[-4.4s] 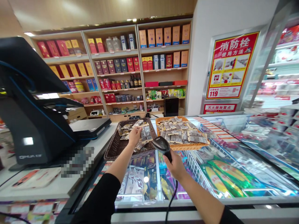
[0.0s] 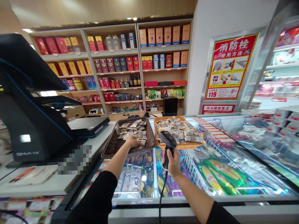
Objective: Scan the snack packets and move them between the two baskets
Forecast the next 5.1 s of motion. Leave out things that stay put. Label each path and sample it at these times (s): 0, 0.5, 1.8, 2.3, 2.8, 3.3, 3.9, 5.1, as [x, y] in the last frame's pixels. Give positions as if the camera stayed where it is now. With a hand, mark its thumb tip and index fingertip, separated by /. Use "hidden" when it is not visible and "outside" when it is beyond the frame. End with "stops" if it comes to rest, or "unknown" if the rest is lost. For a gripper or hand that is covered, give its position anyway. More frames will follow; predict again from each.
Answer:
black handheld barcode scanner: [169, 142] [157, 147] [190, 139] [166, 143] [160, 145] [158, 146] [172, 141] [159, 142]
small clear snack packet: [135, 136] [137, 135] [166, 120] hidden hidden hidden hidden hidden
small clear snack packet: hidden hidden hidden [142, 135] [142, 132] [143, 130] [149, 127] hidden
left hand: [142, 140]/[137, 138] [138, 134]/[137, 132] [168, 121]/[165, 117] [145, 139]/[144, 136] [144, 134]/[142, 132] [145, 131]/[143, 131] [151, 126]/[150, 125] [138, 139]/[136, 135]
right hand: [168, 149]/[166, 153] [157, 156]/[158, 157] [188, 143]/[185, 146] [165, 151]/[162, 153] [160, 154]/[161, 155] [158, 155]/[159, 156] [171, 147]/[169, 150] [159, 147]/[159, 152]

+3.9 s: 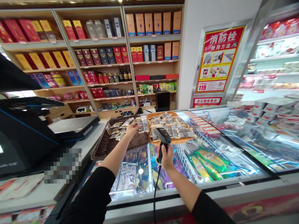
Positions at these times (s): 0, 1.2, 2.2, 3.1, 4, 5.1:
black handheld barcode scanner: [164, 139] [152, 140] [148, 140] [171, 129] [154, 137] [150, 140]
small clear snack packet: hidden [132, 137] [133, 133] [152, 118] hidden hidden
small clear snack packet: hidden hidden hidden hidden [133, 141] [133, 128]
left hand: [143, 124]/[142, 123] [131, 137]/[129, 134] [135, 140]/[134, 137] [152, 119]/[150, 117] [132, 137]/[129, 136] [133, 129]/[130, 126]
right hand: [163, 144]/[161, 148] [152, 145]/[152, 149] [149, 147]/[150, 151] [172, 132]/[169, 134] [155, 142]/[155, 145] [150, 146]/[151, 149]

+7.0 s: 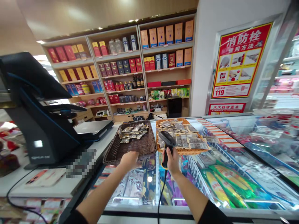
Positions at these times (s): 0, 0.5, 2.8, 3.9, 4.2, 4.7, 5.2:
black handheld barcode scanner: [168, 142] [166, 145] [159, 148] [164, 144] [163, 145] [160, 146] [158, 148]
small clear snack packet: hidden hidden hidden [138, 139] [144, 140] [142, 132] [141, 134]
left hand: [141, 162]/[140, 156] [135, 171]/[138, 172] [140, 135]/[141, 134] [141, 154]/[142, 145] [141, 149]/[142, 138] [141, 132]/[143, 133] [141, 133]/[141, 134]
right hand: [167, 148]/[166, 151] [165, 151]/[164, 154] [160, 155]/[162, 157] [163, 150]/[163, 154] [162, 152]/[162, 156] [160, 154]/[161, 156] [159, 155]/[160, 158]

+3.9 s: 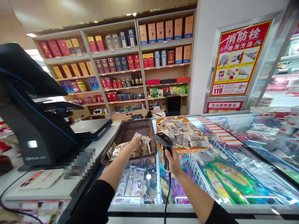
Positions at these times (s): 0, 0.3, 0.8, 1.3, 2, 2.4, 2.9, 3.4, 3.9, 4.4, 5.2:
black handheld barcode scanner: [165, 142] [164, 144] [161, 145] [159, 147] [186, 136] [170, 140] [159, 148] [159, 148] [178, 139] [183, 137] [162, 147]
small clear snack packet: [138, 138] [144, 139] [142, 131] [141, 132] [168, 127] hidden hidden hidden hidden hidden hidden
small clear snack packet: hidden hidden hidden hidden hidden [145, 143] [144, 132] [143, 132] [154, 124] [162, 123] hidden
left hand: [141, 153]/[142, 143] [141, 147]/[142, 136] [142, 131]/[143, 132] [141, 132]/[141, 133] [163, 133]/[172, 127] [147, 140]/[143, 137] [143, 132]/[143, 134] [144, 132]/[143, 132] [153, 124]/[153, 124] [160, 126]/[161, 125] [146, 144]/[140, 140]
right hand: [165, 149]/[165, 153] [164, 151]/[164, 154] [162, 152]/[162, 155] [160, 154]/[161, 157] [185, 141]/[183, 143] [170, 147]/[168, 150] [159, 155]/[159, 156] [159, 156]/[159, 155] [177, 145]/[175, 148] [182, 142]/[179, 145] [162, 153]/[163, 156]

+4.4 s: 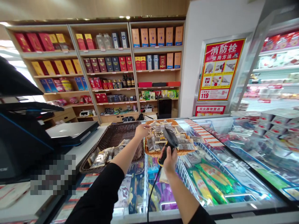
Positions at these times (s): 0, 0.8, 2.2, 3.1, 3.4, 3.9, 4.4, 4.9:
black handheld barcode scanner: [170, 141] [149, 152] [146, 152] [146, 153] [148, 150] [179, 140] [171, 141] [146, 152]
small clear snack packet: hidden [132, 144] [125, 134] [130, 135] [130, 134] [164, 128] hidden hidden
left hand: [148, 129]/[150, 128] [134, 149]/[128, 144] [127, 137]/[124, 135] [130, 137]/[128, 134] [129, 136]/[128, 134] [162, 127]/[160, 123] [136, 139]/[135, 136] [124, 157]/[120, 145]
right hand: [168, 146]/[166, 149] [148, 158]/[149, 162] [146, 161]/[147, 161] [147, 161]/[147, 161] [148, 159]/[149, 160] [177, 144]/[175, 147] [168, 146]/[166, 149] [146, 162]/[146, 165]

